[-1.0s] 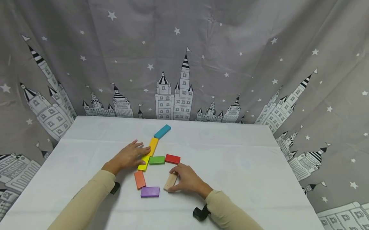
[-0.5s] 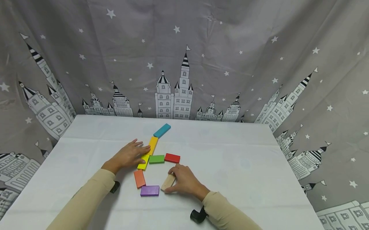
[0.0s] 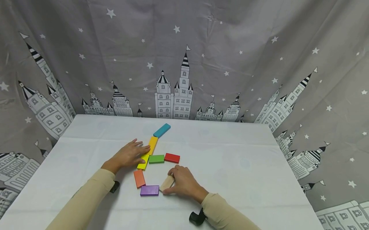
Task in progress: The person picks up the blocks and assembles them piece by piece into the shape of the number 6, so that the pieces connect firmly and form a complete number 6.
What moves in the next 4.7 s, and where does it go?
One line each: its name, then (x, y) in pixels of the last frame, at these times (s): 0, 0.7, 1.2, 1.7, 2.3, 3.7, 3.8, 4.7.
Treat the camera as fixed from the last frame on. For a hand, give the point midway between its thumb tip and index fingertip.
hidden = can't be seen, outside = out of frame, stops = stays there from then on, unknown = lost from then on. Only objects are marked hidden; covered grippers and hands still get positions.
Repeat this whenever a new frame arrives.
red rectangular block: (172, 158) (172, 158) (172, 158) (171, 159) (172, 161) (170, 166) stops
right hand: (159, 184) (159, 183) (164, 161) (165, 158) (164, 162) (164, 166) stops

